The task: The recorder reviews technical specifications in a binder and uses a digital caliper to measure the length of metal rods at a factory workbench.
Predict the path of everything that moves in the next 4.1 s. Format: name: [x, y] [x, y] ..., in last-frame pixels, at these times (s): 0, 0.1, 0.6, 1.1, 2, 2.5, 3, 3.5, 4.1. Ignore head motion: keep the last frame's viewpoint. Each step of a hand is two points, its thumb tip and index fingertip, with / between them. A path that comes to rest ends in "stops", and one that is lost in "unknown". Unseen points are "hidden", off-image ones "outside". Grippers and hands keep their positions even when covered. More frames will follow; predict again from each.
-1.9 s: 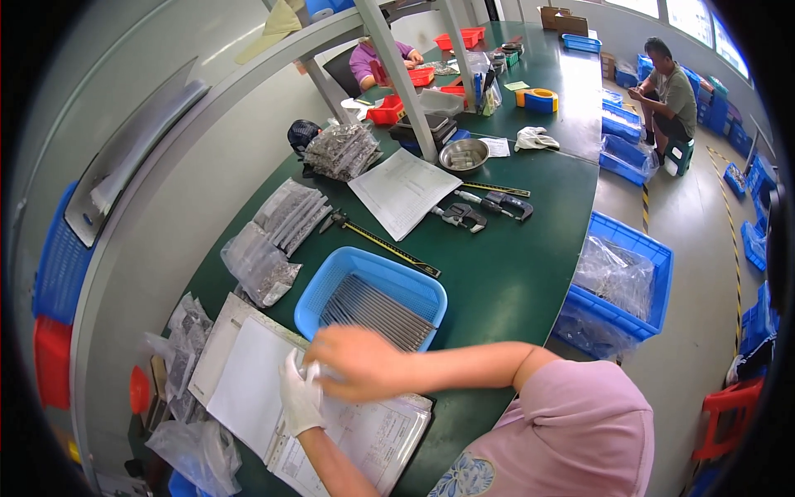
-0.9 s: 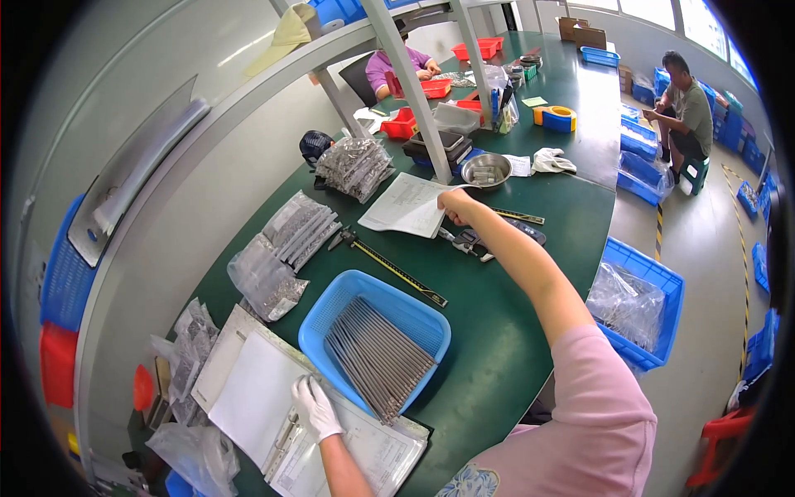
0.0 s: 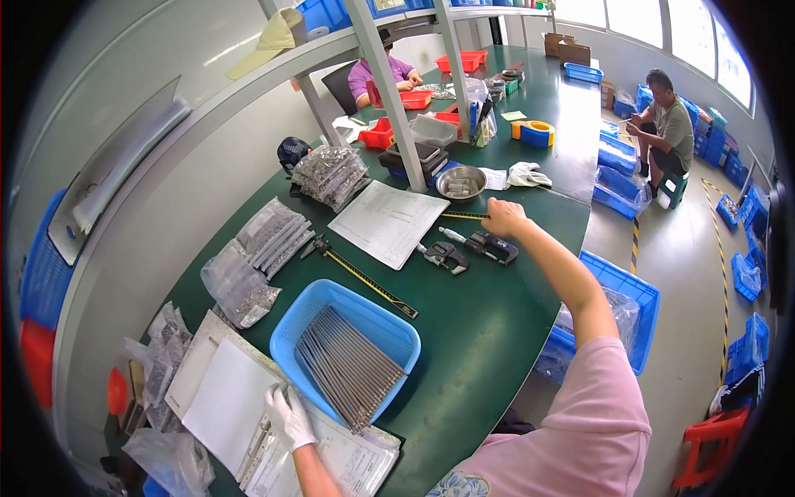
long digital caliper: [358, 273] [358, 273] [358, 273] [358, 273] [358, 273] [358, 273] [358, 273] [354, 266] [352, 248]
short digital caliper: [463, 216] [463, 210] [486, 212] [461, 208] [466, 219] stops
larger black micrometer: [488, 245] [488, 245] [488, 245] [488, 245] [474, 235] [471, 228] stops
left hand: [289, 391]/[285, 387] [289, 392]/[285, 387] [291, 390]/[286, 386] [292, 392]/[287, 387] [293, 392]/[288, 387] [293, 392]/[289, 387] [297, 392]/[291, 387] [298, 388]/[292, 385] [256, 383]/[259, 375]
right hand: [486, 221]/[494, 217] [484, 215]/[497, 210] [524, 221]/[539, 223] [482, 221]/[497, 223] [469, 246]/[472, 224] [432, 263]/[437, 242] [454, 260]/[453, 236] [383, 290]/[385, 282] [417, 266]/[431, 251]

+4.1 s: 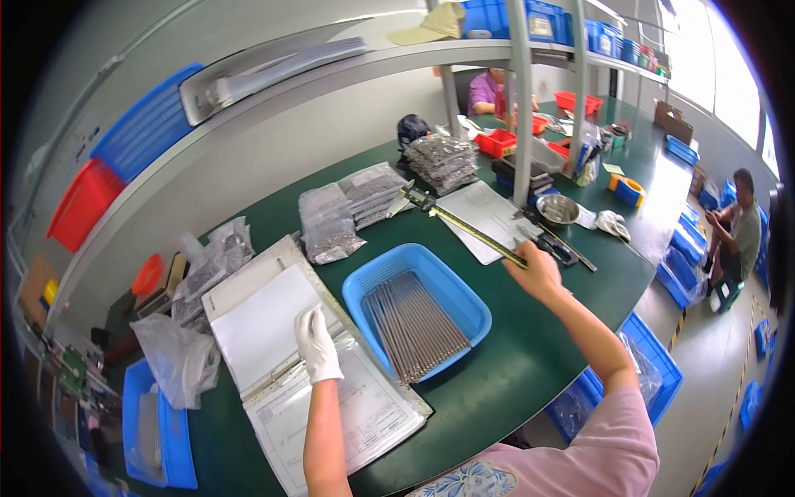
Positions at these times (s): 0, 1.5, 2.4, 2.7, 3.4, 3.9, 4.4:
long digital caliper: [460, 225] [435, 273] [449, 262] [434, 284] [437, 282] [467, 241] [471, 231]
left hand: [317, 310]/[322, 305] [387, 305]/[386, 306] [363, 315]/[374, 318] [339, 318]/[380, 314] [361, 321]/[383, 312] [366, 374]/[375, 345] [368, 360]/[380, 335]
right hand: [504, 263]/[519, 256] [445, 279]/[441, 253] [438, 279]/[468, 259] [420, 305]/[462, 283] [410, 315]/[452, 277] [437, 265]/[484, 244] [451, 253]/[499, 235]

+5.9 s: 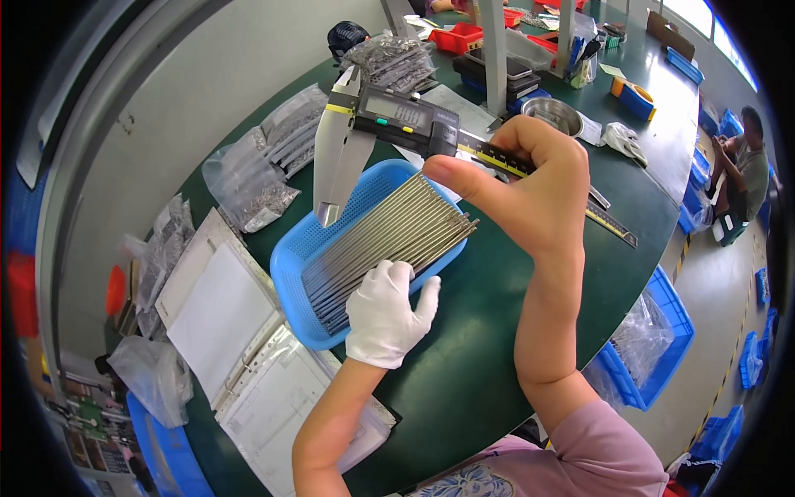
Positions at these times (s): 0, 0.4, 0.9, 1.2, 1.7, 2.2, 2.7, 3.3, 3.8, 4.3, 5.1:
long digital caliper: hidden [472, 150] [467, 148] [478, 149] [462, 159] [431, 184] [352, 286] [326, 437] [341, 424] [407, 397] [377, 376]
thin metal rod: hidden hidden [371, 197] [313, 228] [222, 301] [237, 335] [259, 429] [334, 457] [331, 478] [332, 483] [337, 489]
left hand: [425, 280]/[406, 280] [377, 219]/[372, 202] [361, 213]/[359, 210] [319, 234]/[319, 230] [175, 313]/[176, 303] [197, 346]/[195, 338] [233, 449]/[224, 440] [303, 469]/[309, 462] [296, 487]/[311, 487] [290, 489]/[303, 488] outside

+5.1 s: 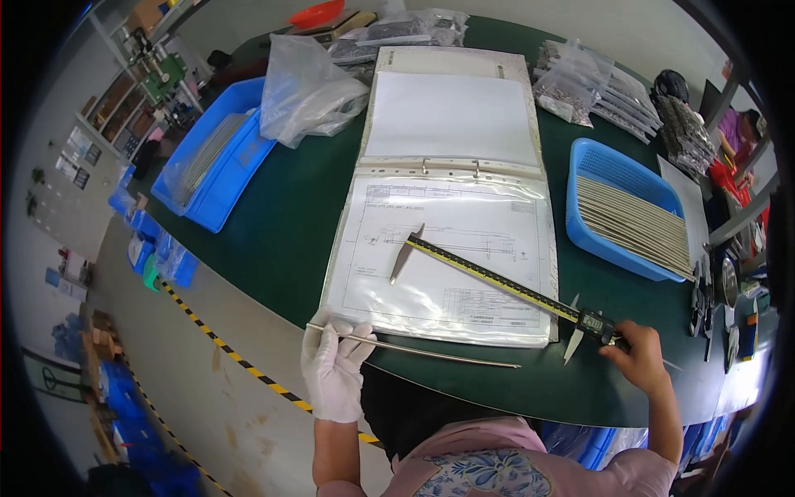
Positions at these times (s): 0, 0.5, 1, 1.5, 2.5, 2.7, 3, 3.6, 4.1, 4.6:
long digital caliper: [528, 296] [508, 305] [507, 301] [506, 300] [502, 311] [502, 315] [503, 321] [491, 316] [487, 321] [492, 299]
thin metal rod: [412, 350] [451, 334] [450, 333] [449, 333] [441, 333] [443, 338] [434, 346] [425, 343] [429, 343] [433, 333]
left hand: [322, 327]/[328, 309] [382, 306]/[383, 287] [384, 304]/[385, 287] [380, 303]/[382, 286] [364, 303]/[366, 284] [356, 302]/[359, 282] [347, 306]/[347, 286] [337, 308]/[336, 290] [339, 311]/[336, 293] [351, 307]/[351, 287]
right hand: [602, 355]/[616, 336] [592, 362]/[605, 344] [599, 364]/[599, 341] [601, 363]/[600, 321] [593, 361]/[595, 318] [589, 358]/[594, 311] [581, 359]/[584, 312] [568, 357]/[582, 336] [573, 362]/[586, 339] [580, 351]/[593, 331]

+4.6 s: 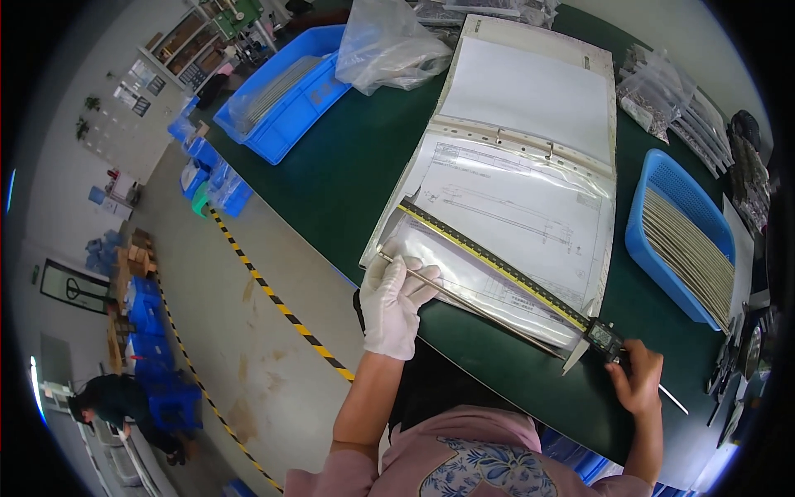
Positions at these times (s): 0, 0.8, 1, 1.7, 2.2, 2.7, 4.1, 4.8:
long digital caliper: [534, 288] [533, 292] [534, 295] [536, 308] [538, 308] [543, 288] [550, 276] [552, 290]
thin metal rod: [470, 306] [471, 306] [473, 306] [459, 318] [456, 316] [469, 303] [488, 274] [488, 285]
left hand: [394, 260]/[399, 241] [397, 259]/[400, 242] [399, 256]/[402, 238] [377, 256]/[382, 237] [375, 254]/[380, 236] [387, 243]/[393, 231] [505, 297]/[509, 289] [494, 295]/[498, 293]
right hand: [604, 366]/[622, 350] [609, 370]/[618, 351] [610, 373]/[619, 351] [606, 369]/[616, 328] [597, 367]/[614, 329] [609, 367]/[627, 351] [613, 350]/[627, 341] [610, 359]/[623, 341]

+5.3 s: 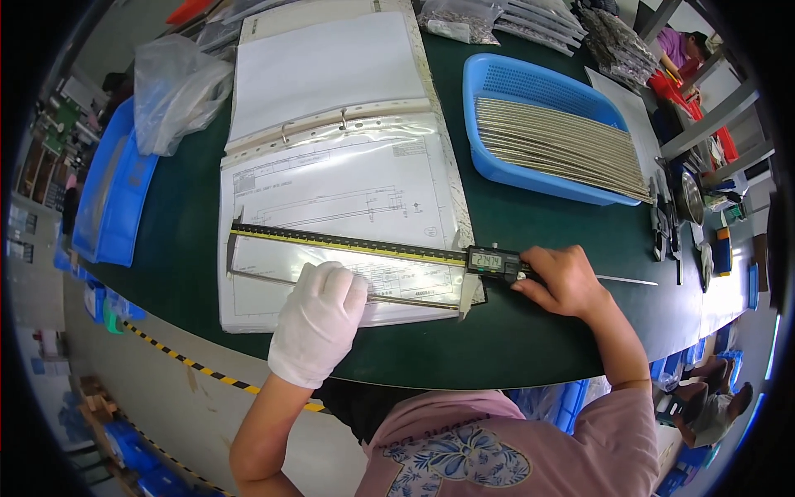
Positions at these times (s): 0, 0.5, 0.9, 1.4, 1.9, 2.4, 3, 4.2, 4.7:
right hand: [514, 286]/[527, 263] [502, 291]/[532, 271] [501, 296]/[527, 272] [504, 300]/[516, 258] [503, 290]/[517, 259] [512, 295]/[525, 263] [505, 293]/[518, 264] [503, 287]/[518, 265] [500, 300]/[514, 262]

